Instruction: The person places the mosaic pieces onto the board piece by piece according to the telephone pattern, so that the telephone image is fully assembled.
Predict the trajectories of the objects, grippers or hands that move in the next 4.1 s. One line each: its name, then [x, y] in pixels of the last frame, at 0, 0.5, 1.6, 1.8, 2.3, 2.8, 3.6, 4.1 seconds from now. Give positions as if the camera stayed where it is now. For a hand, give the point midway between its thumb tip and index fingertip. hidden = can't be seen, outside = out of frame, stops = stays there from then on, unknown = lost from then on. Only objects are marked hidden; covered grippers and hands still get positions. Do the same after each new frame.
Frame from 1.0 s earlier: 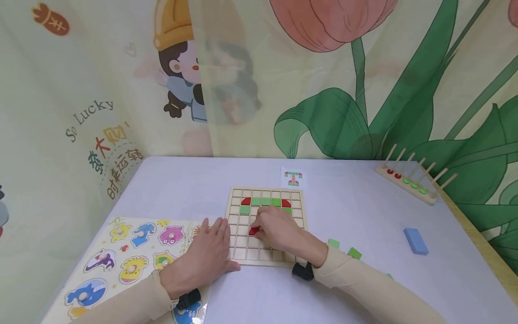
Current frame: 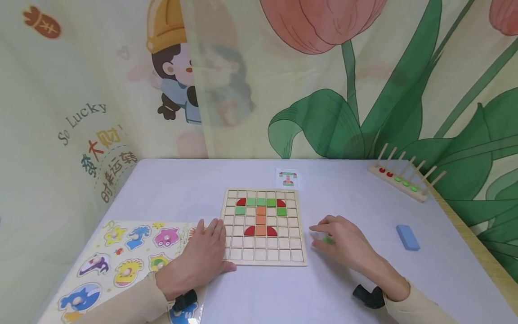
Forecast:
light green square mosaic piece: [329, 240] [328, 242] [290, 243] [272, 243] [254, 242] [249, 242] stops
right hand: [310, 238] [324, 246] [287, 244] [270, 245] [249, 245] [244, 246] [244, 244] [265, 243]

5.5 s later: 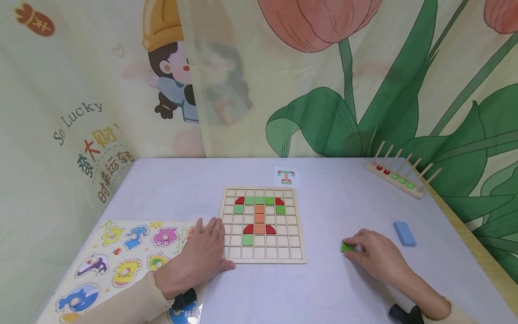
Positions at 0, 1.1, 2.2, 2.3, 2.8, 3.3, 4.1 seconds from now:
green square mosaic piece: [346, 248] [282, 238] [259, 240] stops
right hand: [343, 252] [278, 241] [256, 243] [256, 243] [261, 241] [293, 236] [363, 257]

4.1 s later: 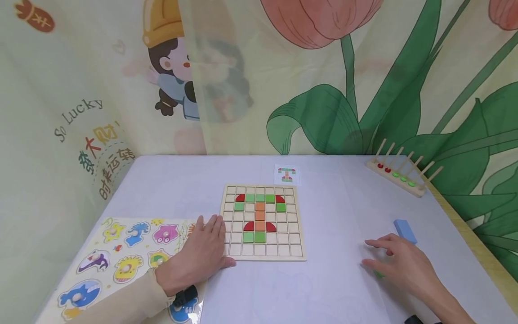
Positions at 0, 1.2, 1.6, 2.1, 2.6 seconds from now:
light green square mosaic piece: [379, 273] [358, 259] [320, 244] [277, 236] [271, 236]
right hand: [363, 255] [353, 265] [316, 247] [273, 239] [267, 240]

